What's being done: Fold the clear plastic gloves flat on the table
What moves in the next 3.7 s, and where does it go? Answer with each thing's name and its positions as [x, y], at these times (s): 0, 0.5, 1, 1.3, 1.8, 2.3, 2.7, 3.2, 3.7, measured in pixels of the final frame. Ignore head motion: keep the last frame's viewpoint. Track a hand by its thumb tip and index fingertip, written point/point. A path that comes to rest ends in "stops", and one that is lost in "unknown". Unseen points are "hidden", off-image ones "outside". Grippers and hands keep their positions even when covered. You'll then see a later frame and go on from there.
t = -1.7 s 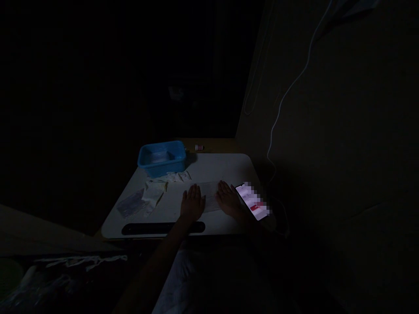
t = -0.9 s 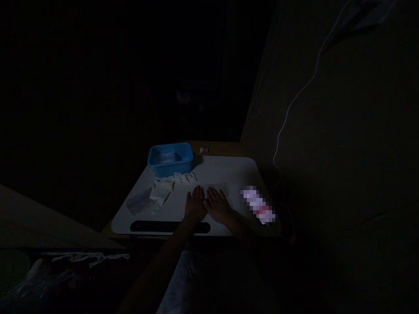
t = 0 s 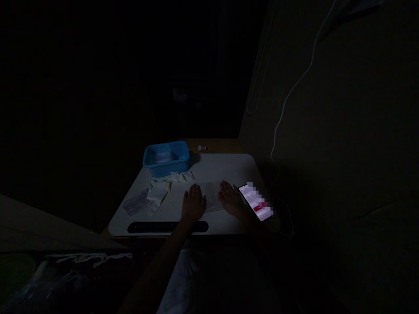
left hand: [204, 197]/[198, 187] [212, 193]/[211, 182] [216, 196]/[213, 186] [202, 196]/[198, 186] [198, 196]/[193, 186] [198, 196]/[194, 186] [198, 196]/[194, 186] [198, 198]/[197, 184] [204, 208]/[209, 204]
right hand: [219, 194]/[220, 184] [218, 193]/[219, 185] [218, 194]/[219, 185] [219, 194]/[219, 184] [222, 192]/[223, 182] [212, 210]/[210, 209] [212, 212]/[210, 212] [213, 210]/[211, 210] [211, 208]/[207, 204]

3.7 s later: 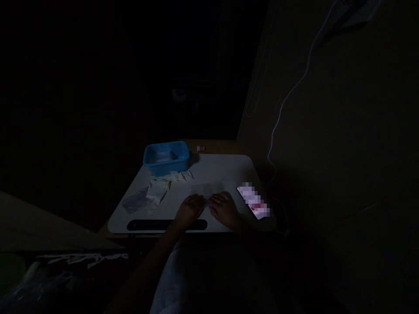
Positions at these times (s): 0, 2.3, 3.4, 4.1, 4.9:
left hand: [203, 207]/[207, 204] [198, 189]/[202, 189] [197, 196]/[199, 194] [197, 193]/[197, 182] [205, 196]/[215, 186]
right hand: [210, 207]/[206, 203] [220, 190]/[220, 192] stops

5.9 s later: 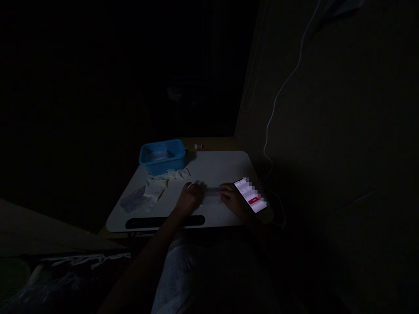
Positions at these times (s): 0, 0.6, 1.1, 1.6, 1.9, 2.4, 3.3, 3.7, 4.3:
clear plastic glove: [211, 194] [208, 197] [210, 196] [211, 196] [207, 197] [209, 198] [204, 189] [200, 189] [210, 189]
left hand: [201, 196]/[205, 194] [190, 204]/[196, 201] [206, 200]/[207, 195] [208, 193]/[209, 184] [222, 201]/[218, 190] [207, 204]/[200, 193] [195, 193]/[188, 183] [218, 188]/[217, 180] [211, 188]/[208, 181]
right hand: [222, 195]/[215, 194] [229, 200]/[220, 199] [207, 209]/[211, 192] [208, 210]/[211, 192] [210, 209]/[212, 190] [210, 208]/[218, 191] [208, 196]/[215, 182] stops

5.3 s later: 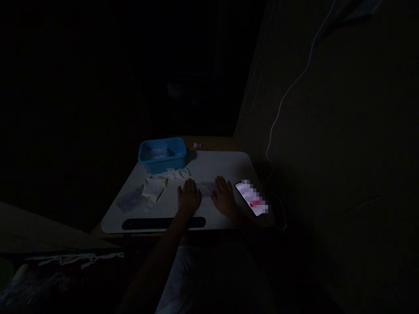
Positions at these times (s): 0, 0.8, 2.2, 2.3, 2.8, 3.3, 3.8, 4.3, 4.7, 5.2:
right hand: [211, 192]/[215, 180] [205, 194]/[209, 182] [208, 195]/[214, 182] [209, 195]/[214, 181] [211, 195]/[213, 182] [208, 195]/[214, 182] [211, 193]/[216, 179] [201, 194]/[204, 183] [208, 193]/[211, 182] [209, 193]/[214, 182]

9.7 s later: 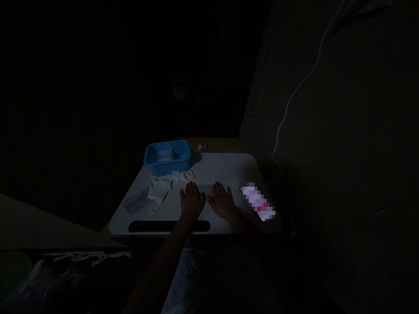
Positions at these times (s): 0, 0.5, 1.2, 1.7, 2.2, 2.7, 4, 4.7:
left hand: [202, 193]/[194, 183] [202, 193]/[195, 183] [201, 192]/[191, 184] [211, 198]/[212, 185] [216, 195]/[215, 186] [210, 192]/[205, 184] [205, 192]/[198, 184] [204, 193]/[198, 184]

